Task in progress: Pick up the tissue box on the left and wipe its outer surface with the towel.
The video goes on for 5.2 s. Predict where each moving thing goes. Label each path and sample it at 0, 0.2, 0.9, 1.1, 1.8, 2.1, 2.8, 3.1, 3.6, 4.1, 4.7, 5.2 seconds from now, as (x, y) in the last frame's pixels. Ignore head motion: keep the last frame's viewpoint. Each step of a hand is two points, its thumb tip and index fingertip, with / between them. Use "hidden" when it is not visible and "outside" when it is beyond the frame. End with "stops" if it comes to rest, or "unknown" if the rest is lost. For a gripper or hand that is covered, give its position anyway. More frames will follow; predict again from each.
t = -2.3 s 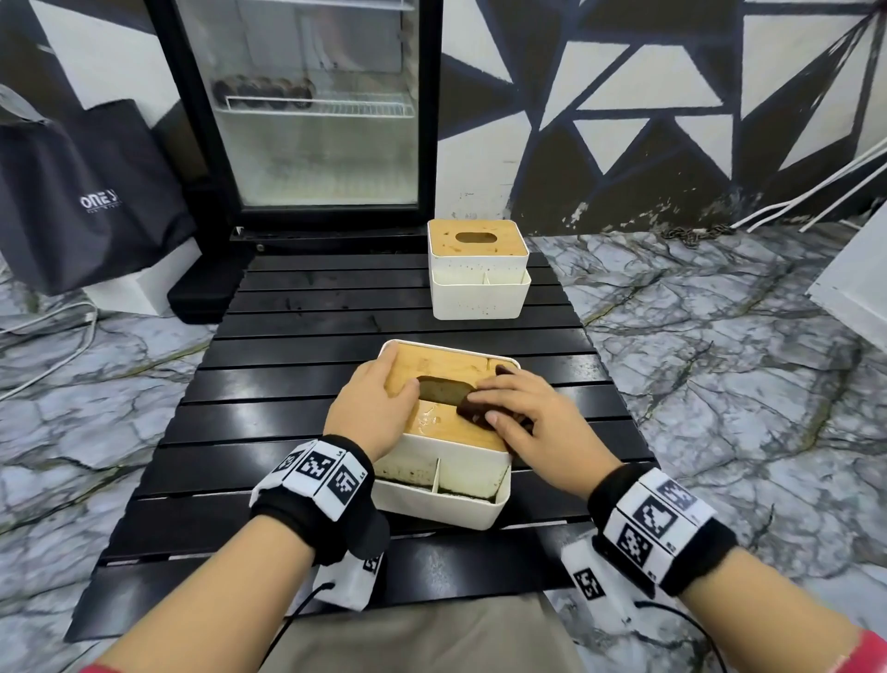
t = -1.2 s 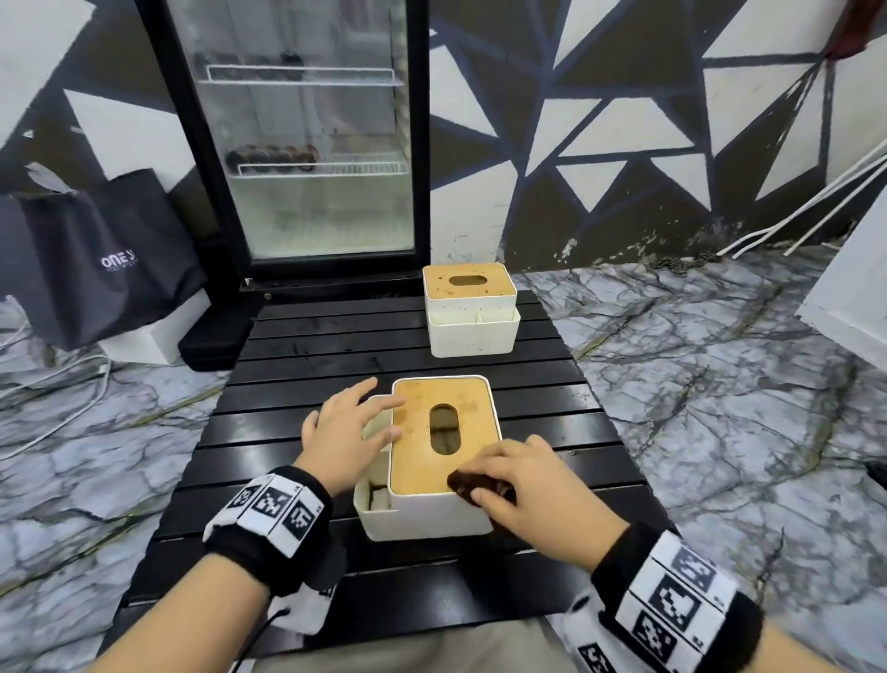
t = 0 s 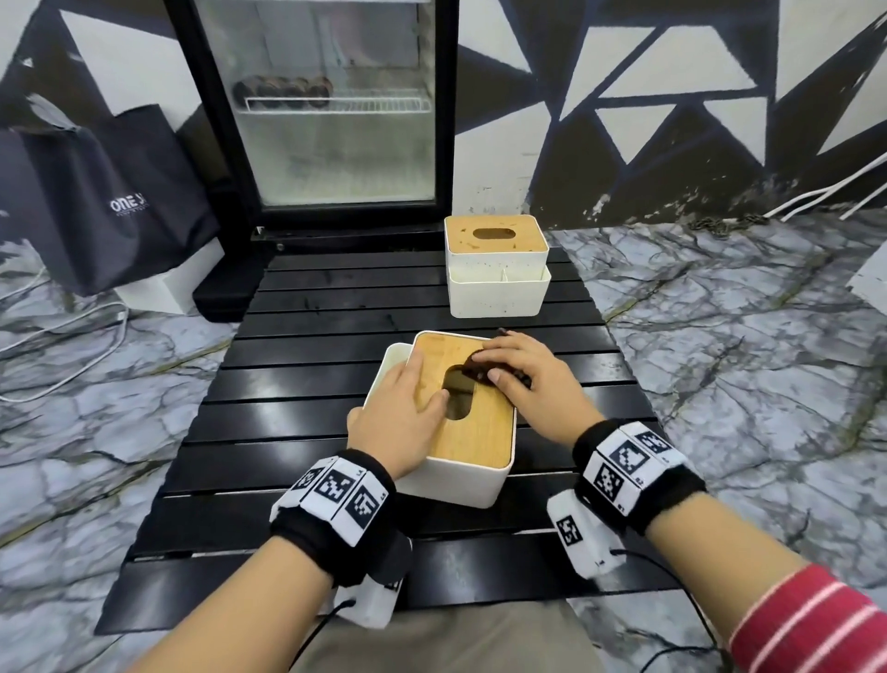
white tissue box with wooden lid: (446, 419) (447, 418) (451, 420) (452, 420) (450, 408) (450, 399) (458, 405) (458, 404) (457, 407) (461, 406) (464, 405) (457, 408)
dark brown towel: (492, 369) (486, 413) (486, 442) (491, 412) (507, 364) (515, 419) (500, 414) (505, 371) (506, 394) (507, 409) (511, 374) (492, 450)
left hand: (442, 383)/(420, 339) (442, 383)/(418, 338) (443, 384)/(424, 337) (446, 386)/(425, 339) (466, 421)/(452, 361) (400, 377)/(389, 343) (423, 365)/(393, 326) (426, 365)/(398, 325) (426, 367)/(401, 323) (428, 368)/(401, 327) (456, 387)/(421, 336) (400, 366)/(404, 348)
right hand: (491, 376)/(472, 363) (486, 429)/(463, 414) (488, 457)/(460, 442) (491, 421)/(470, 408) (505, 369)/(488, 355) (509, 422)/(487, 409) (503, 428)/(478, 412) (507, 376)/(484, 363) (507, 395)/(484, 383) (509, 417)/(483, 404) (511, 370)/(490, 359) (493, 445)/(466, 435)

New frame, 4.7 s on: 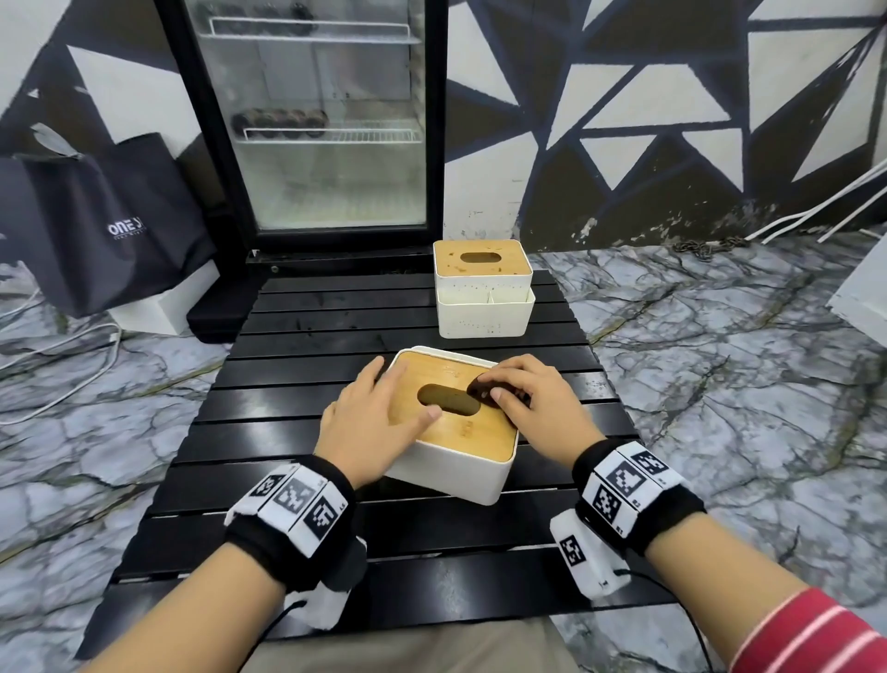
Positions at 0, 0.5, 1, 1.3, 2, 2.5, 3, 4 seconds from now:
dark brown towel: (495, 393) (474, 466) (450, 437) (453, 410) (452, 419) (452, 442) (466, 385) (485, 426)
left hand: (441, 405)/(408, 356) (388, 385)/(392, 367) (416, 395)/(395, 359) (414, 395)/(398, 356) (415, 398)/(400, 356) (415, 398)/(403, 357) (418, 399)/(405, 358) (387, 424)/(383, 389)
right hand: (494, 389)/(474, 378) (475, 461)/(449, 451) (453, 450)/(432, 431) (460, 412)/(440, 399) (455, 429)/(432, 414) (455, 455)/(428, 435) (469, 391)/(447, 377) (479, 437)/(455, 412)

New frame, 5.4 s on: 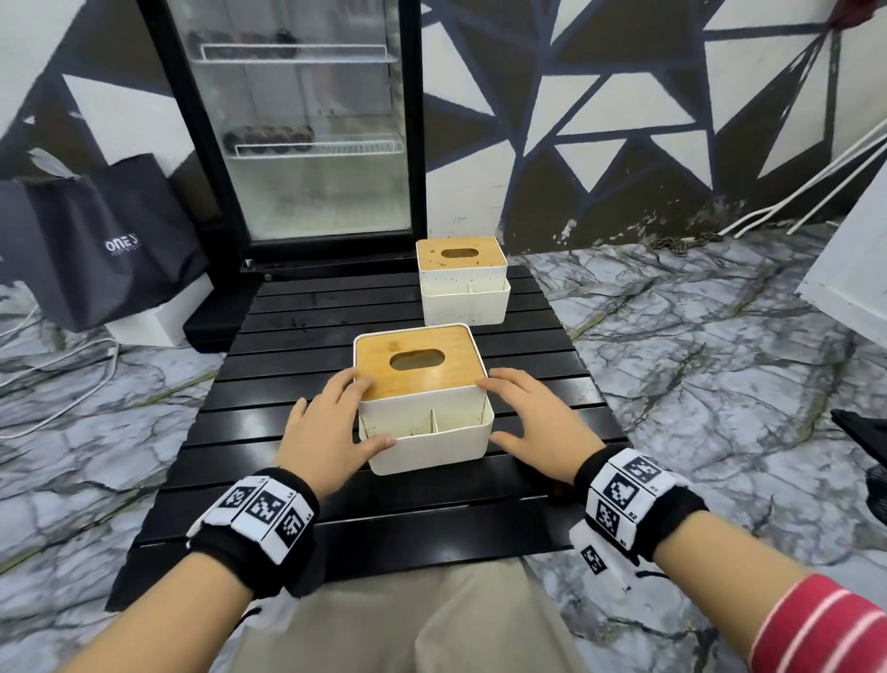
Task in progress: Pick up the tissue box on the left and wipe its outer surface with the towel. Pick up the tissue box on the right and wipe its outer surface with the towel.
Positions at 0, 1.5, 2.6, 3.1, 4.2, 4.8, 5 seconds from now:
white tissue box with wooden lid: (423, 397) (295, 299) stops
white tissue box with wooden lid: (463, 280) (463, 280) (463, 280) (460, 280) (447, 320) (429, 405) (429, 413)
left hand: (395, 434)/(373, 378) (251, 314)/(245, 287) (278, 298)/(265, 258) (429, 296)/(423, 257) (408, 338)/(406, 310) (371, 454)/(374, 412) (369, 469)/(372, 424)
right hand: (491, 434)/(475, 382) (322, 309)/(321, 284) (352, 292)/(347, 269) (485, 290)/(487, 262) (494, 336)/(480, 306) (480, 444)/(472, 399) (482, 454)/(471, 410)

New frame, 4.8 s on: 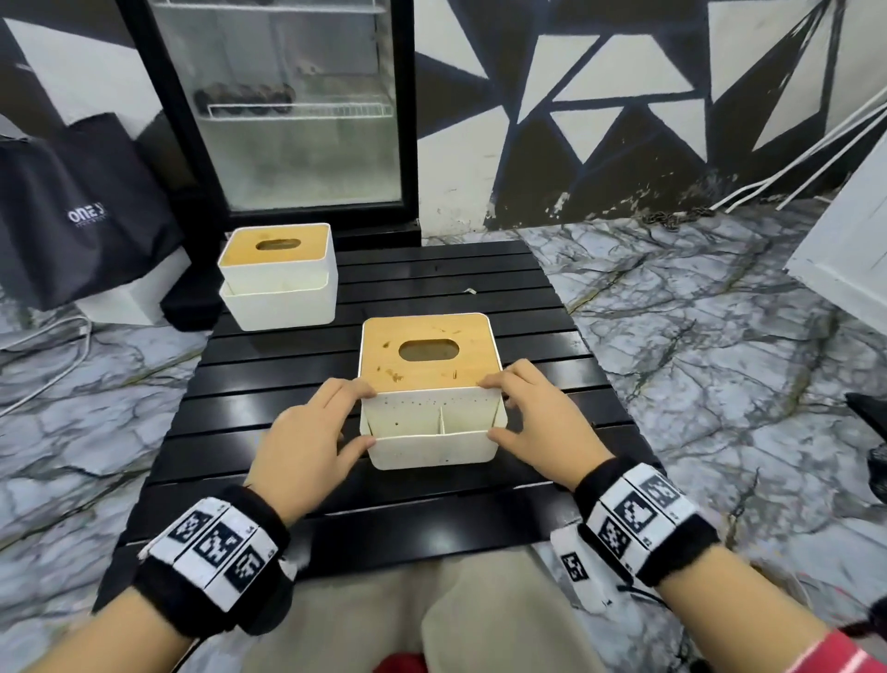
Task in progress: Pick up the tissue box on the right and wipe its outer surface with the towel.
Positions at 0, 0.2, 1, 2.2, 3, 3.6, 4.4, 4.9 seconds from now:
white tissue box with wooden lid: (431, 390) (431, 400) (429, 393) (426, 347) stops
dark brown towel: hidden hidden (537, 445) (525, 390) (508, 378) (507, 393) (493, 370) (485, 372)
left hand: (373, 444)/(374, 400) (371, 460)/(373, 413) (517, 397)/(494, 352) (476, 350)/(420, 266) (470, 356)/(419, 268) (468, 363)/(421, 272) (474, 370)/(433, 275) (473, 367)/(434, 275)
right hand: (488, 432)/(478, 385) (491, 443)/(479, 397) (536, 456)/(519, 426) (514, 374)/(505, 348) (498, 362)/(484, 341) (496, 372)/(484, 347) (485, 353)/(468, 328) (476, 353)/(459, 325)

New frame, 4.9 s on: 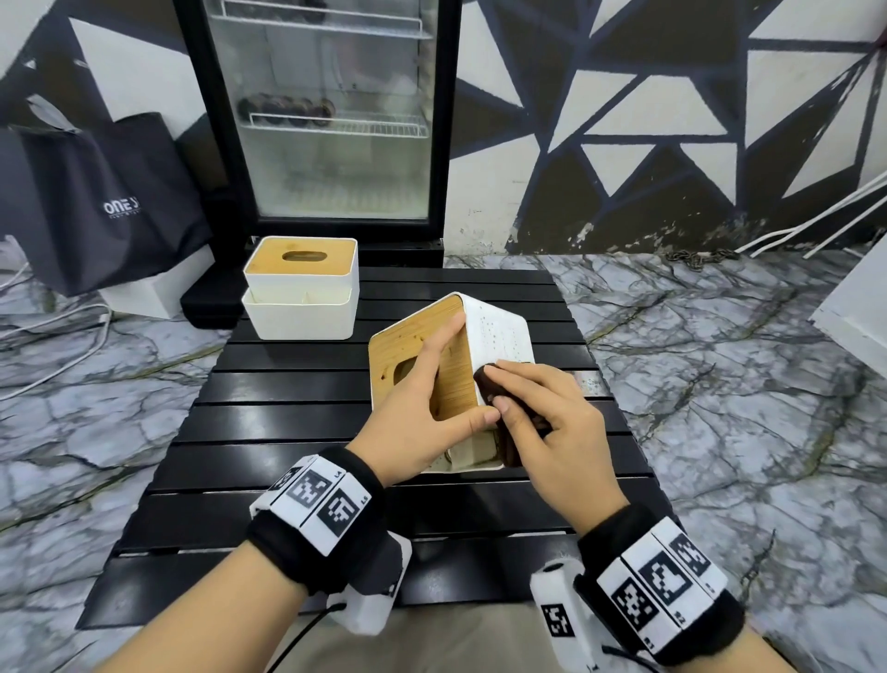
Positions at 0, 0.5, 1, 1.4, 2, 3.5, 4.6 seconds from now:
dark brown towel: (504, 409) (514, 427) (520, 407) (523, 393) (518, 358) (508, 357) (508, 402)
left hand: (499, 411)/(465, 310) (474, 376)/(436, 295) (481, 383)/(441, 297) (485, 386)/(454, 299) (498, 393)/(467, 301) (483, 385)/(450, 301) (467, 373)/(425, 299)
right hand: (502, 395)/(486, 363) (519, 419)/(501, 384) (518, 397)/(504, 364) (518, 380)/(509, 349) (519, 352)/(507, 317) (511, 351)/(498, 312) (513, 399)/(498, 362)

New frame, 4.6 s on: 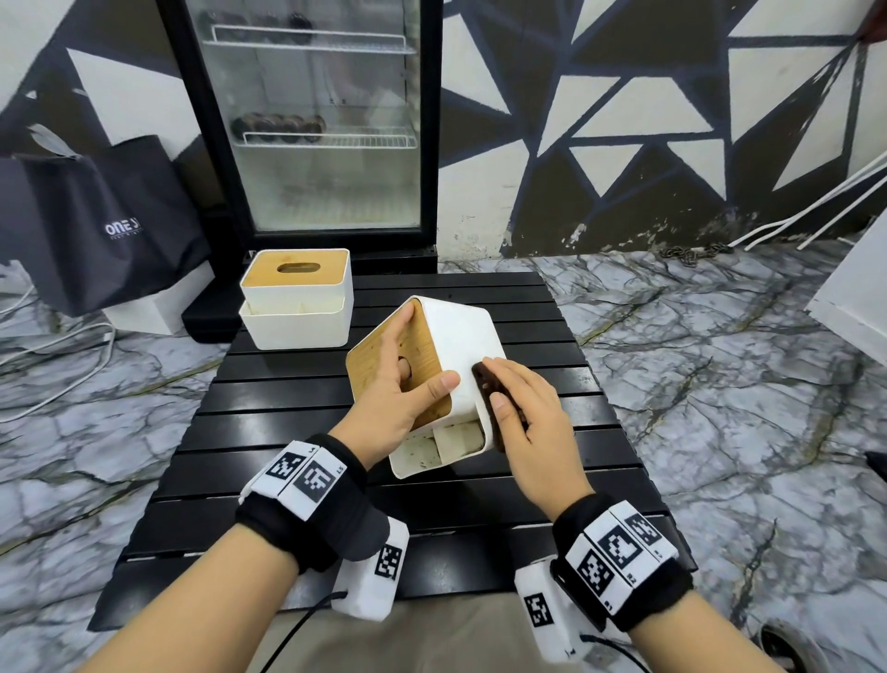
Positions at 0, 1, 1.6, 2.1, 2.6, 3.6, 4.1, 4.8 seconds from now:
white tissue box with wooden lid: (428, 384) (443, 388) (444, 389) (430, 388) (428, 390) (441, 401) (436, 408) (435, 388)
dark brown towel: (492, 398) (476, 367) (474, 341) (488, 371) (473, 371) (467, 344) (504, 364) (520, 380)
left hand: (451, 372)/(408, 303) (480, 391)/(442, 305) (484, 395)/(445, 304) (459, 386)/(413, 306) (457, 392)/(418, 310) (465, 413)/(435, 321) (444, 439)/(420, 318) (454, 392)/(420, 322)
right hand: (496, 395)/(482, 360) (480, 371)/(467, 330) (482, 337)/(463, 302) (497, 372)/(481, 335) (481, 373)/(466, 336) (475, 335)/(454, 301) (504, 339)/(484, 309) (514, 366)/(505, 346)

